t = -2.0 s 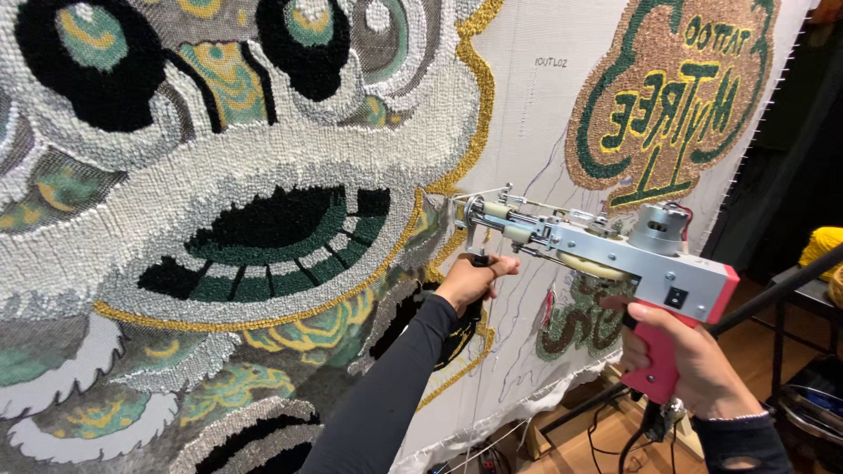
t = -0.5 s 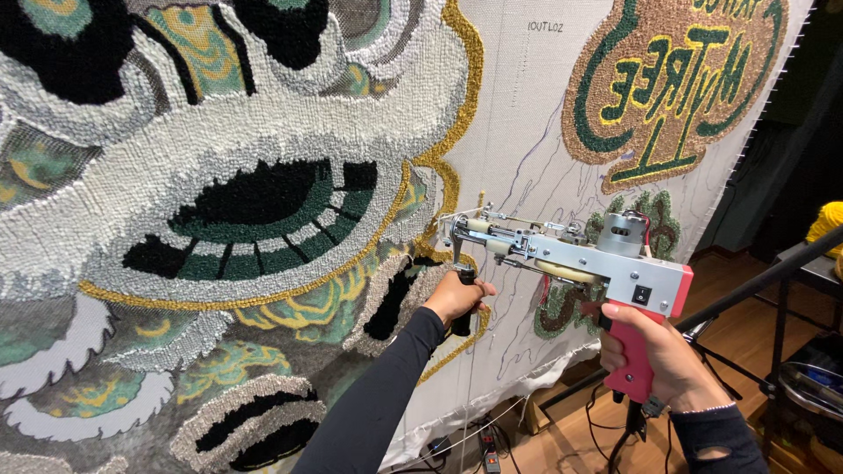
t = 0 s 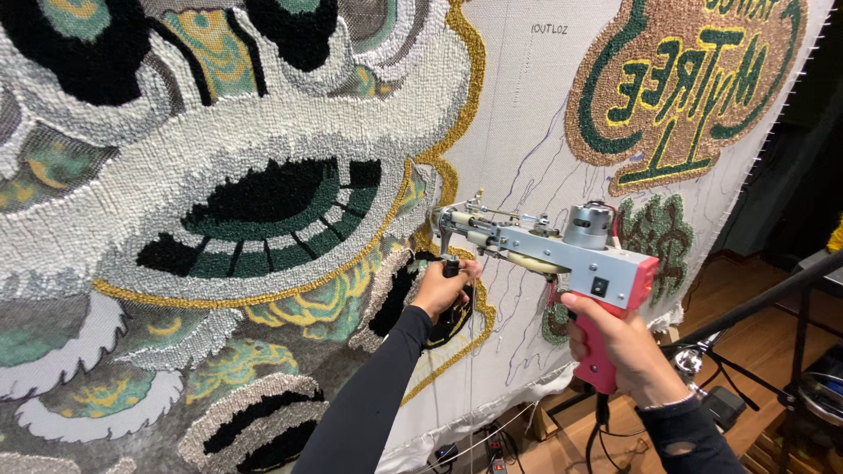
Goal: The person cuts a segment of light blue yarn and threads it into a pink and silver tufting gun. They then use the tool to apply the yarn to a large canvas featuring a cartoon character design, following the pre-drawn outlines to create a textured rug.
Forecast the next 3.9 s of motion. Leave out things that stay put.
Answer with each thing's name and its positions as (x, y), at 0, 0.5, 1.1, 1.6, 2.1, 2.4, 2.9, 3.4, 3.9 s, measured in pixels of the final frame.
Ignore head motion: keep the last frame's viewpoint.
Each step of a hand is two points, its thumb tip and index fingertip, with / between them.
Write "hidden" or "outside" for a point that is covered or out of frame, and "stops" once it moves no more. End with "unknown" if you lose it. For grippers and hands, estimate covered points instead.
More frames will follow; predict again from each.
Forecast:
pink and silver tufting gun: (569, 261) (559, 262) (550, 260) (553, 254) (563, 243) (559, 234) (567, 227) stops
left hand: (478, 268)/(478, 271) (470, 270)/(465, 275) (461, 253)/(462, 257) (461, 247)/(461, 250) (466, 237)/(463, 242) (462, 231)/(460, 236) (465, 225)/(464, 231) (466, 218)/(466, 222) (468, 216)/(466, 221)
right hand: (568, 299)/(573, 309) (552, 299)/(552, 306) (539, 299)/(543, 313) (543, 289)/(540, 306) (549, 280)/(544, 294) (547, 271)/(545, 288) (553, 264)/(545, 278) stops

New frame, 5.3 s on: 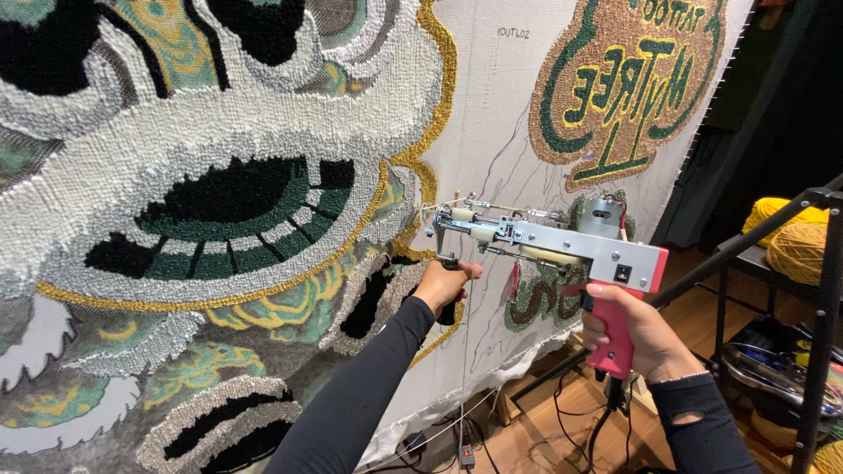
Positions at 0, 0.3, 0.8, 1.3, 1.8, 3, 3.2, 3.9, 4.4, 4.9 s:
pink and silver tufting gun: (587, 250) (584, 251) (573, 249) (530, 243) (520, 245) (532, 221) (531, 219) (537, 212) (539, 214) (582, 225)
left hand: (479, 269)/(477, 275) (477, 277)/(471, 281) (473, 271)/(466, 280) (450, 254)/(447, 260) (438, 248)/(435, 257) (437, 225)/(437, 229) (436, 224)/(436, 228) (439, 217)/(435, 226) (440, 217)/(436, 225) (476, 233)/(480, 235)
right hand: (592, 290)/(564, 292) (589, 290)/(560, 294) (578, 286)/(551, 294) (529, 281)/(530, 287) (517, 280)/(520, 291) (521, 256)/(514, 269) (520, 254)/(518, 269) (525, 250)/(519, 265) (527, 252)/(520, 265) (580, 266)/(555, 267)

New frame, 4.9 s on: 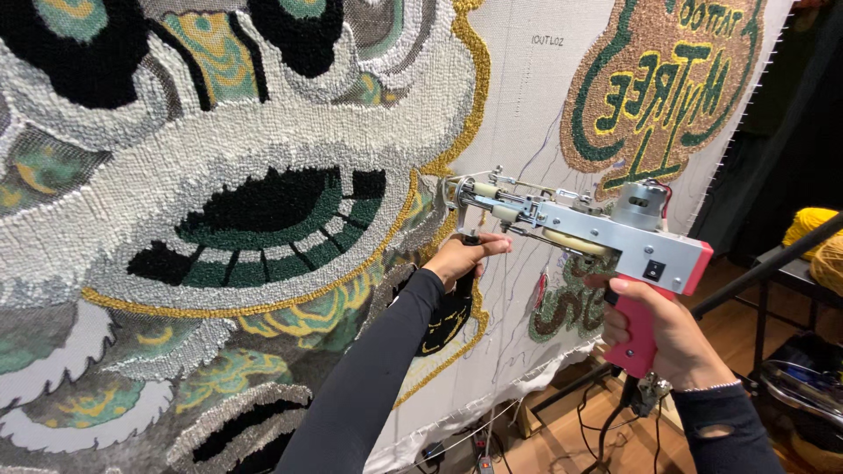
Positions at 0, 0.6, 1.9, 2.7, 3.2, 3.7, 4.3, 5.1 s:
pink and silver tufting gun: (616, 241) (628, 264) (599, 271) (604, 272) (594, 263) (550, 257) (545, 257) (552, 241)
left hand: (504, 246)/(507, 247) (509, 267)/(513, 268) (499, 281)/(495, 290) (500, 281)/(496, 287) (495, 273)/(491, 281) (468, 260)/(465, 267) (460, 252)/(460, 258) (460, 238)/(459, 243)
right hand: (616, 283)/(588, 283) (632, 309)/(601, 308) (603, 313)/(586, 320) (609, 312)/(604, 327) (597, 303)/(593, 317) (545, 295)/(549, 304) (537, 295)/(537, 308) (539, 278)/(538, 289)

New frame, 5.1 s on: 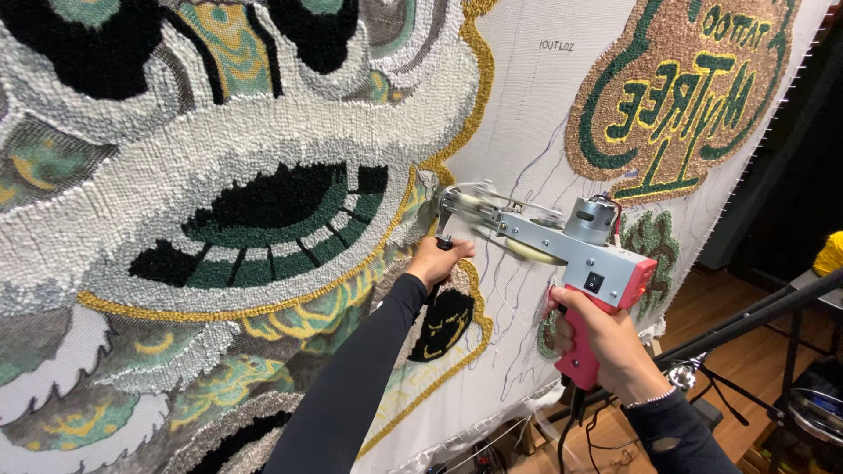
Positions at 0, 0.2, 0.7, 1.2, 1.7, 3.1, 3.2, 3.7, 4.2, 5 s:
pink and silver tufting gun: (570, 253) (570, 249) (576, 240) (580, 240) (579, 241) (641, 278) (641, 279) (630, 273) (583, 268) (571, 270)
left hand: (470, 243)/(469, 249) (471, 241)/(471, 246) (475, 231)/(473, 236) (475, 228)/(475, 234) (477, 229)/(475, 235) (516, 288)/(521, 293) (514, 290)/(519, 293) (509, 288)/(511, 291) (480, 275)/(482, 274) (480, 282)/(476, 286)
right hand: (559, 293)/(556, 305) (561, 290)/(559, 300) (565, 281)/(563, 292) (565, 281)/(561, 291) (569, 285)/(563, 293) (652, 328)/(619, 327) (649, 326)/(616, 326) (636, 320)/(605, 320) (582, 310)/(579, 318) (566, 313)/(563, 317)

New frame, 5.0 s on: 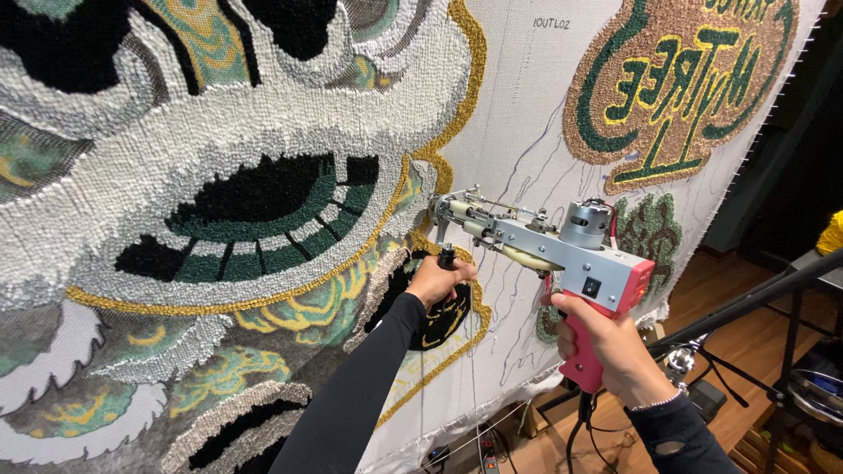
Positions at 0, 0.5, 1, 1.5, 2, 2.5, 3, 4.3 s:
pink and silver tufting gun: (565, 257) (563, 253) (564, 247) (570, 237) (572, 231) (575, 231) (598, 227) (636, 266)
left hand: (474, 270)/(471, 274) (463, 250)/(465, 254) (464, 239)/(467, 245) (467, 229)/(469, 235) (467, 221)/(469, 226) (469, 217)/(469, 223) (490, 229)/(492, 221) (509, 277)/(514, 282)
right hand: (558, 301)/(556, 305) (552, 294)/(550, 310) (552, 290)/(550, 301) (557, 279)/(558, 291) (557, 272)/(559, 285) (560, 274)/(562, 287) (587, 274)/(570, 273) (640, 316)/(609, 317)

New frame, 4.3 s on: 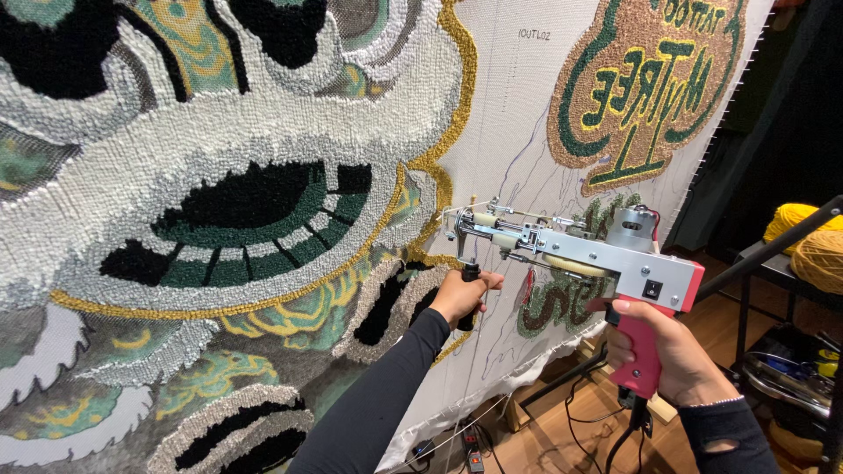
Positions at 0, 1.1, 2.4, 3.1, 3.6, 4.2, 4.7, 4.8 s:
pink and silver tufting gun: (613, 261) (557, 253) (537, 248) (537, 249) (532, 250) (541, 241) stops
left hand: (495, 276)/(500, 281) (466, 257)/(468, 261) (450, 240)/(452, 241) (451, 236)/(452, 238) (451, 233)/(452, 234) (447, 233)/(444, 239) (445, 232)/(441, 248) (445, 233)/(441, 248)
right hand: (617, 306)/(589, 309) (555, 292)/(554, 300) (530, 285)/(531, 297) (530, 287)/(538, 305) (537, 290)/(537, 297) (531, 278)/(534, 290) stops

